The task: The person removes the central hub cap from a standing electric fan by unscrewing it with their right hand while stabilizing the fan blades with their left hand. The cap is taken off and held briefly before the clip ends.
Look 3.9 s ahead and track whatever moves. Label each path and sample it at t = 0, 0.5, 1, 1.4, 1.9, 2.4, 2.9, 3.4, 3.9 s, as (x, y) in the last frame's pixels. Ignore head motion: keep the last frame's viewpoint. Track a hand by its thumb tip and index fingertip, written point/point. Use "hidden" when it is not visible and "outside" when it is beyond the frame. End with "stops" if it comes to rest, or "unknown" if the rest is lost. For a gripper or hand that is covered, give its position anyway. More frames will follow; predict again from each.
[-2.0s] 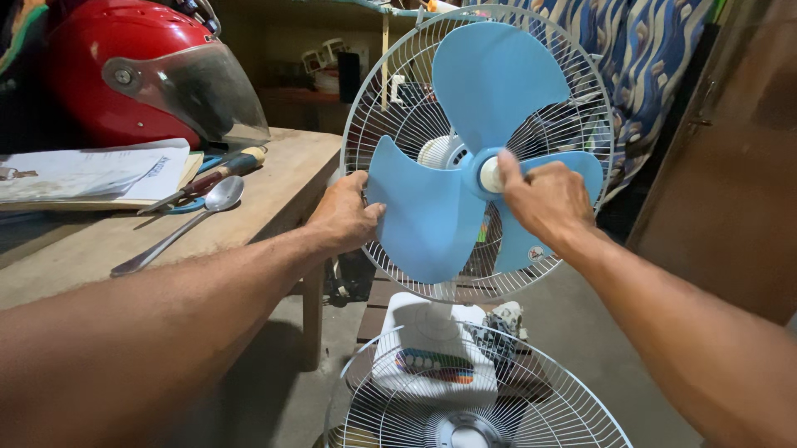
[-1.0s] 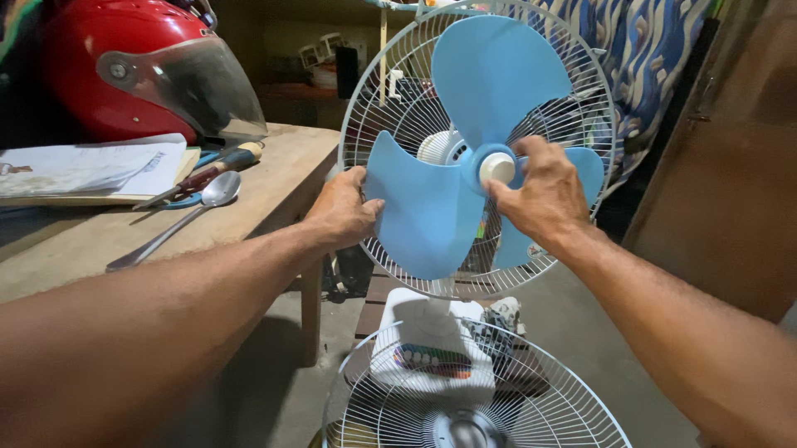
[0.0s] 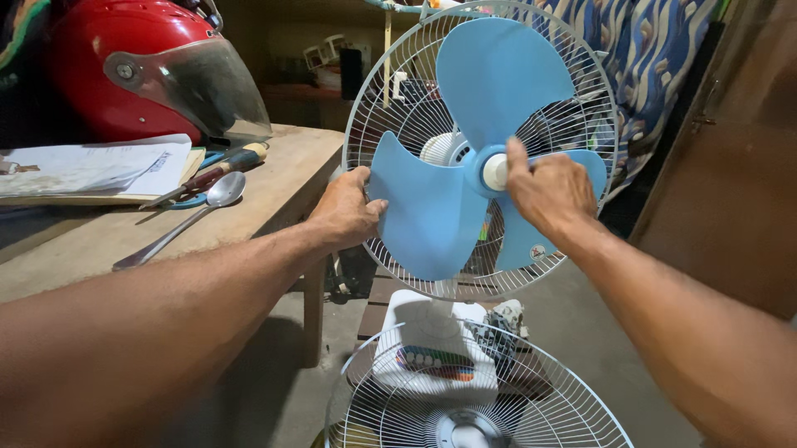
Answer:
left hand: (383, 202)/(378, 184) (386, 199)/(378, 182) (398, 186)/(379, 160) (481, 157)/(449, 159) (487, 143)/(473, 169) (481, 149)/(482, 181) (488, 143)/(477, 165) stops
right hand: (511, 148)/(525, 200) (495, 178)/(522, 168) (491, 201)/(514, 161) (497, 203)/(511, 168) (494, 205)/(504, 169) (486, 200)/(499, 164) (494, 198)/(504, 158) (497, 193)/(507, 168) (496, 191)/(509, 167)

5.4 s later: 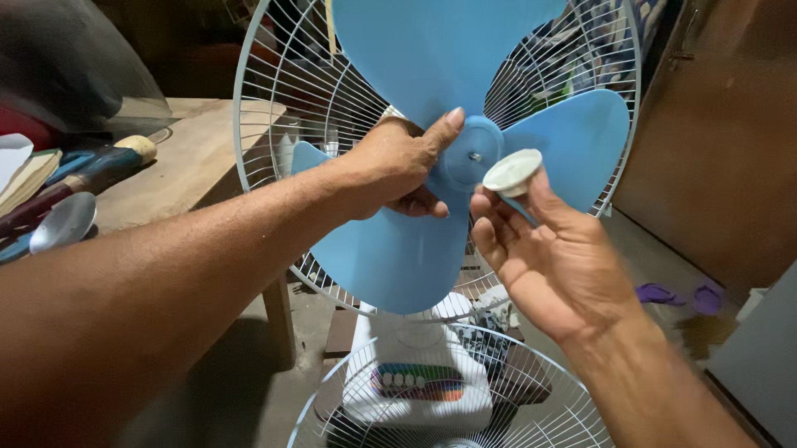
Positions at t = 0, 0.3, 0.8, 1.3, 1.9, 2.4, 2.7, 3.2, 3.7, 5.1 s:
white round fan hub cap: (513, 173) (528, 178) (567, 195) (532, 206) (537, 170) (509, 168) (505, 163) (481, 172) (491, 169) (486, 164)
left hand: (463, 115)/(448, 131) (461, 115)/(447, 131) (463, 120)/(450, 139) (462, 122)/(448, 134) (463, 123)/(450, 130) (465, 122)/(459, 140) (477, 132)/(454, 147) (472, 127)/(460, 167) (469, 132)/(453, 151) (466, 133)/(455, 162)
right hand: (542, 170)/(504, 171) (559, 179)/(515, 172) (604, 212)/(537, 190) (572, 226)/(518, 192) (566, 183)/(526, 164) (510, 176)/(519, 157) (500, 168)/(521, 148) (470, 189)/(498, 156) (476, 162)/(508, 169) (469, 170)/(504, 160)

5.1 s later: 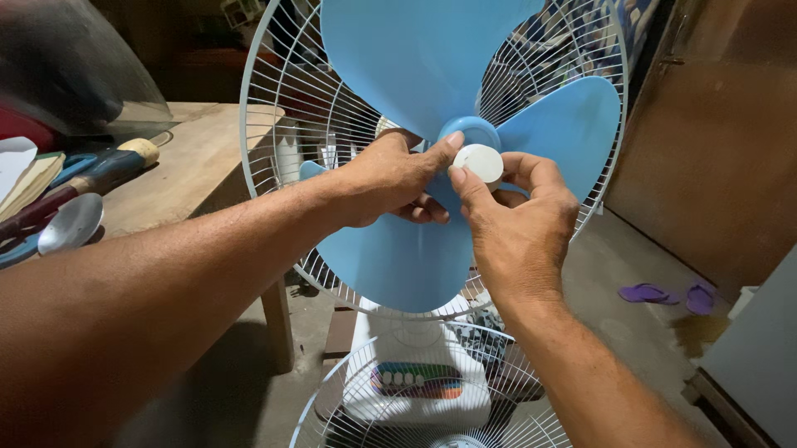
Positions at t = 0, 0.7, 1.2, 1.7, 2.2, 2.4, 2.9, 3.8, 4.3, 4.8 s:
white round fan hub cap: (477, 167) (471, 175) (468, 182) (478, 178) (482, 176) (483, 177) (490, 160) (477, 152) stops
left hand: (458, 137)/(448, 165) (458, 136)/(446, 164) (459, 134)/(449, 157) (460, 136)/(446, 166) (460, 140)/(448, 167) (460, 140)/(448, 169) (447, 122)/(445, 157) (448, 122)/(444, 163) (487, 157)/(457, 173) (485, 146)/(455, 160)
right hand: (461, 172)/(495, 163) (452, 184)/(492, 169) (444, 184)/(487, 181) (451, 174)/(498, 182) (455, 173)/(502, 182) (458, 175)/(503, 178) (472, 171)/(501, 161) (459, 160)/(487, 138) (470, 171)/(515, 111) (472, 173)/(496, 157)

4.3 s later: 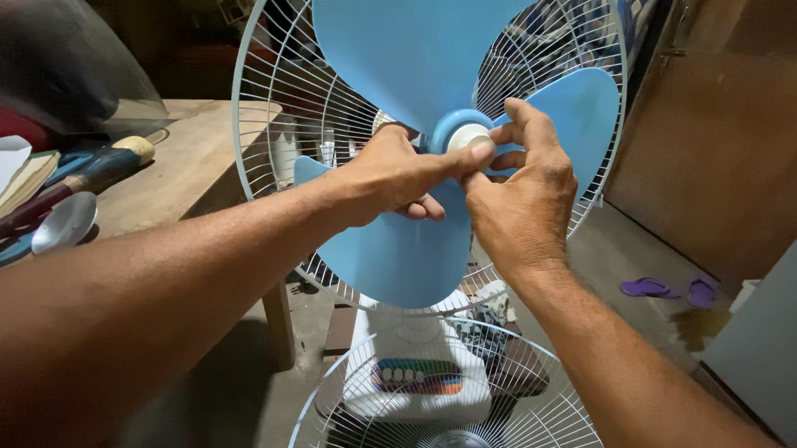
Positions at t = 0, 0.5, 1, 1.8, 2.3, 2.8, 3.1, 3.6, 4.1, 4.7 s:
left hand: (483, 150)/(455, 167) (482, 139)/(453, 154) (457, 127)/(443, 154) (464, 124)/(441, 146) (459, 129)/(436, 155) (457, 121)/(444, 157) (461, 121)/(451, 156) (453, 105)/(444, 137) stops
right hand: (467, 165)/(512, 103) (469, 167)/(493, 150) (467, 159)/(488, 136) (464, 165)/(496, 155) (468, 180)/(496, 126) (470, 173)/(482, 126) (468, 156)/(508, 138) (471, 176)/(497, 120) (470, 174)/(482, 126) (463, 170)/(483, 126)

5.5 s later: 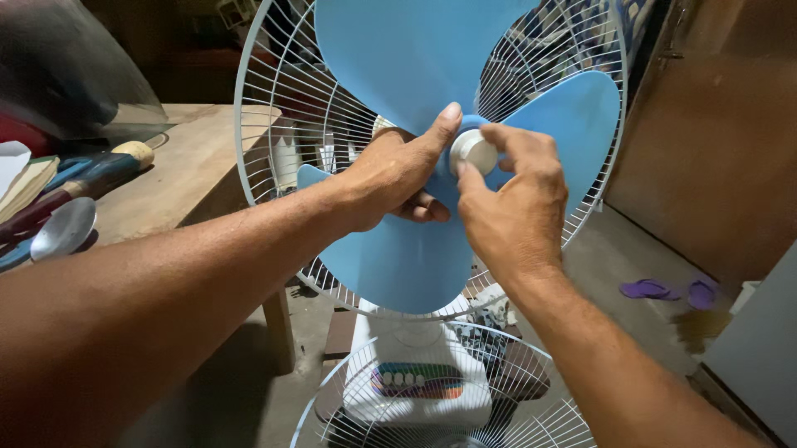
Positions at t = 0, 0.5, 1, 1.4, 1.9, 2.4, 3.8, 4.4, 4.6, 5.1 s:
left hand: (451, 107)/(445, 146) (451, 108)/(445, 142) (451, 111)/(438, 132) (448, 108)/(439, 137) (448, 118)/(436, 143) (445, 120)/(433, 153) (459, 127)/(443, 142) (459, 128)/(443, 161) (463, 137)/(439, 157) (461, 128)/(441, 147)
right hand: (461, 164)/(485, 125) (466, 168)/(492, 118) (464, 176)/(488, 121) (462, 175)/(478, 127) (457, 171)/(486, 135) (467, 155)/(487, 147) (457, 191)/(494, 171) (471, 184)/(482, 166) (497, 170)/(513, 137) (493, 190)/(513, 154)

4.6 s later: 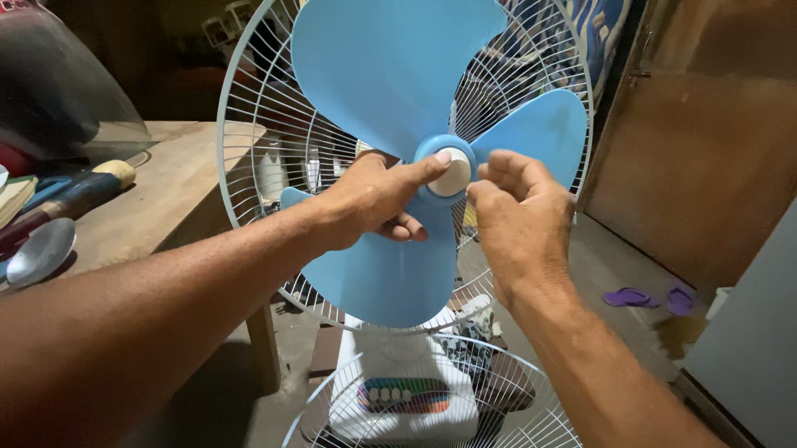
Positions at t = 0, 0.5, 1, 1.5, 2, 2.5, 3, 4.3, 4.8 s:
left hand: (445, 156)/(424, 174) (442, 148)/(425, 165) (433, 131)/(430, 164) (433, 132)/(423, 158) (433, 130)/(421, 155) (434, 133)/(428, 159) (434, 133)/(433, 166) (448, 157)/(433, 171) (436, 149)/(431, 174)
right hand: (478, 187)/(492, 155) (474, 206)/(493, 171) (450, 180)/(470, 163) (453, 175)/(490, 137) (443, 184)/(475, 141) (442, 179)/(475, 154) (445, 174)/(465, 162) (460, 160)/(479, 183) (450, 186)/(465, 156)

